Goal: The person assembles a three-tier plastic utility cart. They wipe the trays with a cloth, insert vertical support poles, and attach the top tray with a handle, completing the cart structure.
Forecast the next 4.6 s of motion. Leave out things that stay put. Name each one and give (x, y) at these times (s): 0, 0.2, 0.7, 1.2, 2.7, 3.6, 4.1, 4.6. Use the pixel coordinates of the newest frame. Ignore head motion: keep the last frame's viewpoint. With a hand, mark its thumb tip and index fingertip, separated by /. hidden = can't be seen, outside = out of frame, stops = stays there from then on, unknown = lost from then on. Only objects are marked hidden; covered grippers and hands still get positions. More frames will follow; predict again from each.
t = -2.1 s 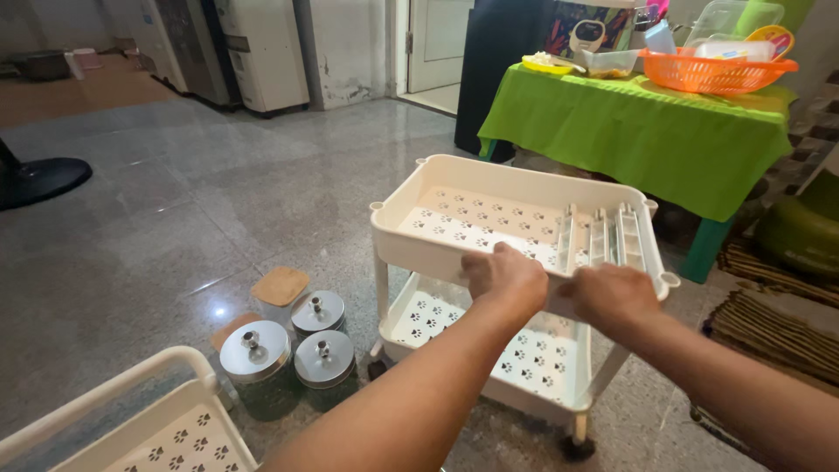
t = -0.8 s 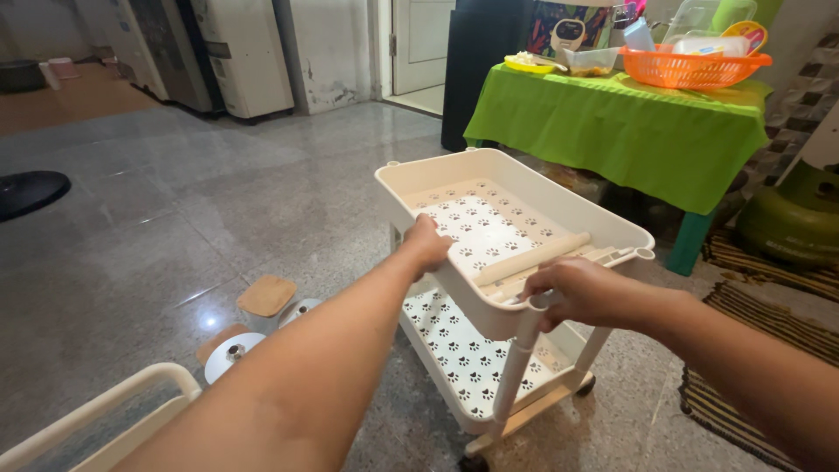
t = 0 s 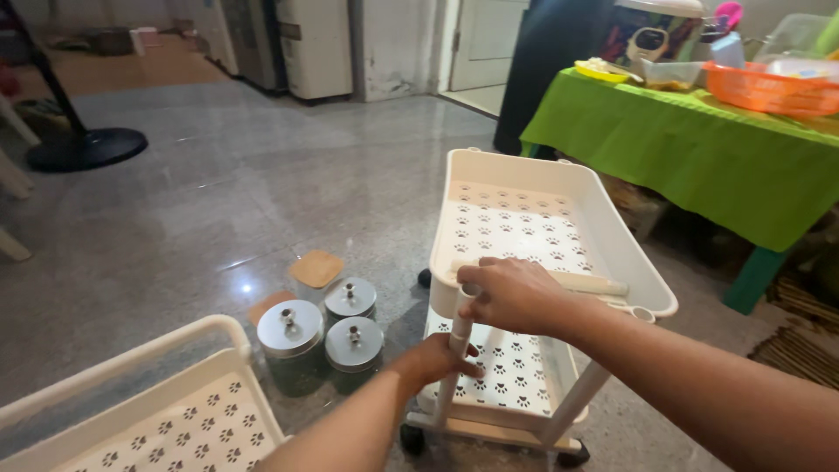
white wheeled utility cart: (531, 288) (522, 286) (504, 292) (501, 294) (507, 292) (525, 278) (538, 278) (511, 278)
left hand: (476, 371)/(474, 356) (480, 345)/(466, 348) (462, 337)/(454, 332) (433, 328)/(443, 318) (452, 336)/(448, 331) (441, 300)/(424, 305) (505, 387)/(480, 360) (541, 372)/(530, 371)
right hand: (465, 314)/(465, 290) (424, 296)/(442, 290) (403, 285)/(433, 293) (389, 281)/(423, 302) (549, 251)/(568, 293) (568, 341)/(582, 318) (525, 320)/(553, 317) (472, 283)/(502, 299)

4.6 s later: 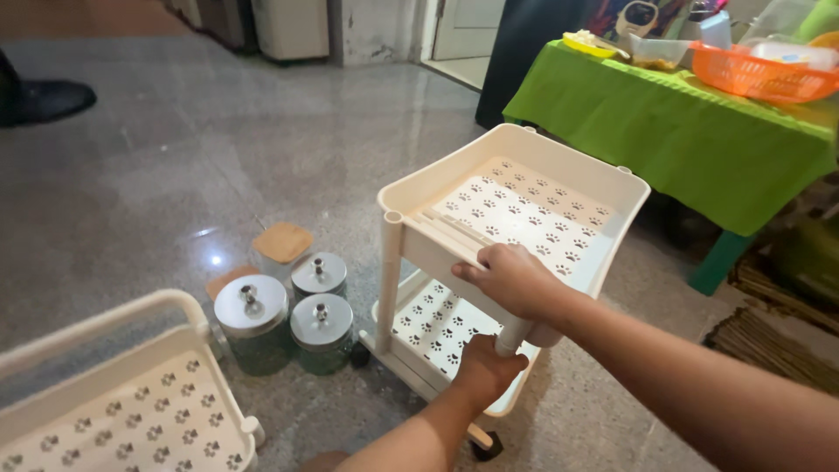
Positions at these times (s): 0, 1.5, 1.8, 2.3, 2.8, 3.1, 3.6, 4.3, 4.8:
white wheeled utility cart: (498, 262) (510, 269) (511, 267) (528, 280) (547, 288) (557, 296) (563, 305) stops
left hand: (525, 361)/(513, 359) (537, 358)/(511, 328) (527, 284)/(521, 296) (496, 275)/(493, 293) (453, 252)/(466, 277) (431, 239)/(446, 260) (436, 222)/(424, 233) (716, 467)/(722, 464) outside
right hand: (456, 268)/(488, 286) (557, 250)/(526, 248) (629, 250)/(607, 255) (616, 282)/(607, 274) (607, 306)/(602, 305) (585, 316)/(582, 305) (628, 326)/(608, 315) outside outside

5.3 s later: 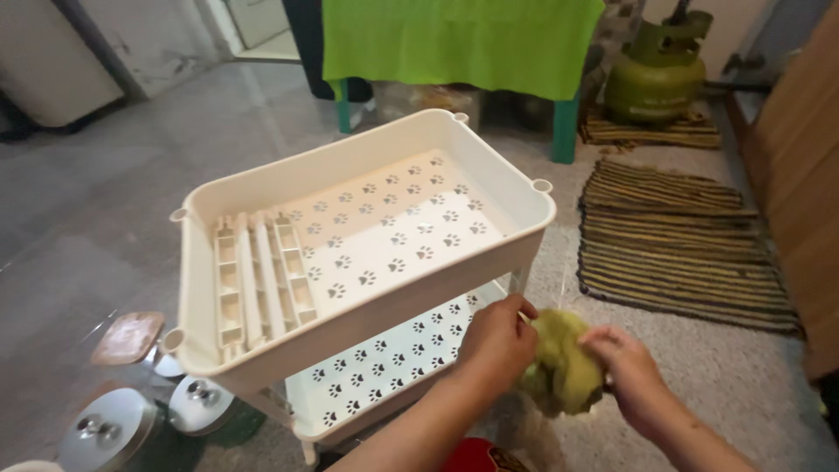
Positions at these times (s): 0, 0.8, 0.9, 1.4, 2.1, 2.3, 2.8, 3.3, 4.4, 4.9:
green cloth: (561, 363) (515, 198) (500, 204) (453, 218) (50, 250) outside outside (83, 146) (8, 301) (115, 298)
white support pole: (295, 270) (295, 270) (295, 270) (273, 248) outside outside hidden outside (6, 217) (78, 157)
left hand: (527, 324)/(531, 316) (306, 259)/(294, 256) (307, 266)/(295, 262) (287, 247)/(296, 251) (193, 224)/(202, 205) (89, 191)/(184, 239) outside/(182, 254) (93, 241)/(246, 283) outside/(53, 38) (5, 4)/(91, 49)
right hand: (590, 342)/(585, 345) (590, 142)/(545, 133) (564, 157)/(525, 143) (519, 161)/(462, 152) (13, 134)/(125, 32) outside outside (9, 26)/outside (15, 188)/(16, 110) (118, 241)/(133, 154)

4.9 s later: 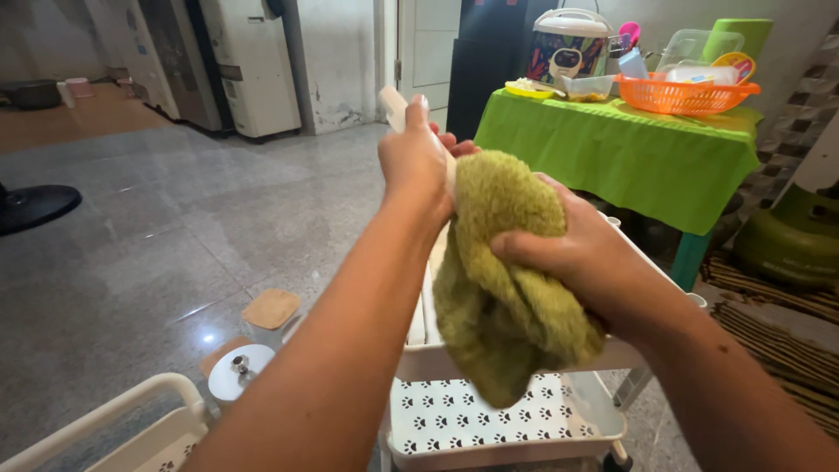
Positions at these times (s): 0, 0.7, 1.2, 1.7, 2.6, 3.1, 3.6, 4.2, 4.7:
green cloth: (505, 269) (558, 309) (647, 279) (634, 284) (606, 287) (606, 258) (540, 209) (480, 256) (524, 156)
white support pole: (465, 190) (445, 178) (486, 278) (497, 291) (509, 285) stops
white support pole: (431, 308) (431, 308) (431, 308) (431, 308) (446, 277) (478, 229) (492, 226) (421, 164) (434, 234)
left hand: (417, 99)/(435, 127) (399, 110)/(415, 136) (461, 254)/(460, 260) (472, 265)/(468, 275) (444, 290)/(433, 269) (453, 198)/(456, 196) (507, 170)/(529, 174) (436, 102)/(451, 97) (481, 148)/(507, 147)
right hand: (497, 240)/(486, 196) (549, 268)/(546, 246) (658, 234)/(648, 209) (642, 241)/(634, 219) (615, 237)/(609, 213) (629, 205)/(622, 185) (529, 158)/(540, 126) (496, 194)/(484, 177) (525, 95)/(524, 92)

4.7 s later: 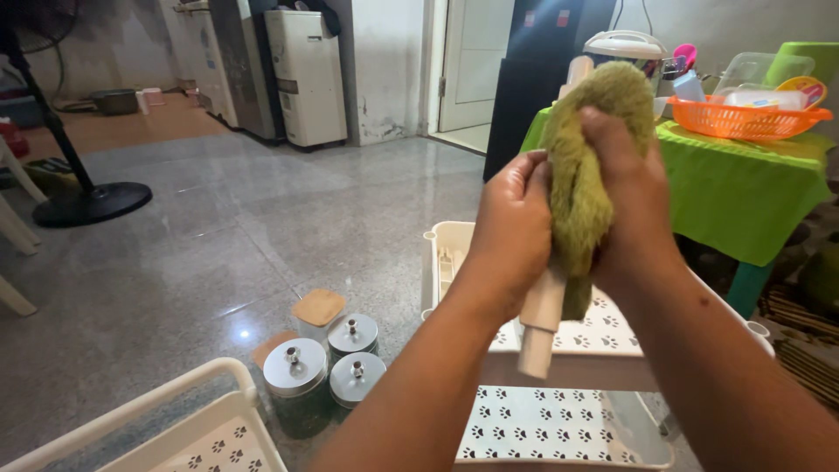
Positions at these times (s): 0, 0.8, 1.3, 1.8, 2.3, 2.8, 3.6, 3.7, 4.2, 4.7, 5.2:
green cloth: (590, 170) (595, 351) (658, 329) (657, 332) (643, 334) (655, 336) (562, 262) (553, 242) (538, 132) (507, 261) (578, 168)
white support pole: (557, 220) (509, 208) (528, 295) (558, 298) (557, 305) stops
white support pole: (480, 279) (480, 279) (480, 279) (480, 279) (480, 279) (483, 284) (553, 227) (538, 207) (518, 219) (499, 180) (554, 233)
left hand: (548, 161)/(571, 162) (481, 185)/(488, 186) (495, 282)/(496, 287) (526, 281)/(523, 289) (468, 286)/(454, 277) (474, 300)/(461, 292) (530, 184)/(565, 190) (524, 184)/(553, 186) (509, 183)/(523, 220) (478, 156)/(518, 180) (542, 186)/(556, 220)
right hand: (597, 115)/(592, 113) (599, 279)/(575, 283) (685, 254)/(657, 259) (679, 257)/(648, 261) (669, 257)/(639, 261) (678, 257)/(645, 266) (561, 212)/(552, 195) (548, 189)/(543, 172) (532, 93)/(546, 91) (521, 206)/(502, 203) (592, 123)/(573, 123)

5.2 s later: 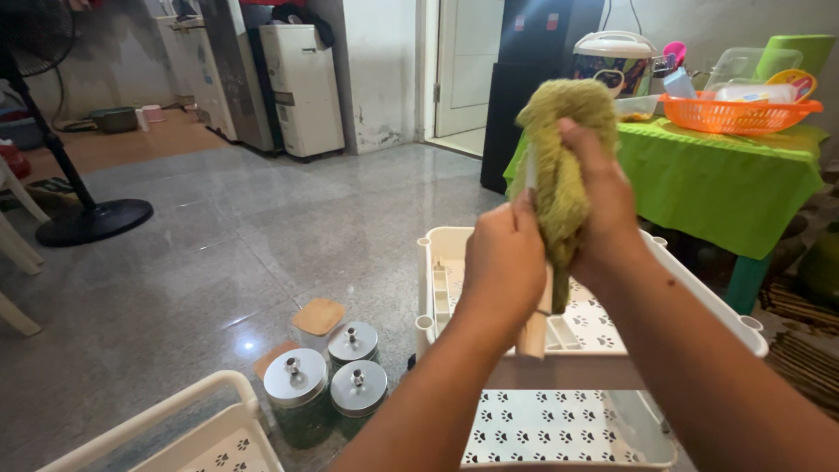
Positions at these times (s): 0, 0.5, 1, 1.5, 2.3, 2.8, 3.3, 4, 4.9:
green cloth: (561, 170) (545, 336) (664, 297) (634, 297) (601, 300) (551, 277) (527, 154) (454, 281) (511, 158)
white support pole: (535, 236) (503, 210) (516, 300) (527, 305) (513, 311) stops
white support pole: (442, 295) (442, 295) (442, 295) (442, 295) (456, 289) (538, 233) (510, 263) (416, 211) (441, 275)
left hand: (526, 190)/(543, 222) (487, 192)/(493, 216) (500, 289)/(504, 300) (517, 302)/(509, 306) (462, 293)/(453, 290) (516, 212)/(534, 207) (511, 224)/(528, 224) (421, 182)/(444, 184) (471, 238)/(492, 242)
right hand: (570, 126)/(555, 127) (565, 267)/(536, 278) (708, 233)/(680, 231) (673, 234)/(646, 232) (630, 234)/(598, 236) (549, 225)/(536, 225) (528, 114)/(522, 116) (456, 225)/(445, 221) (527, 106)/(524, 112)

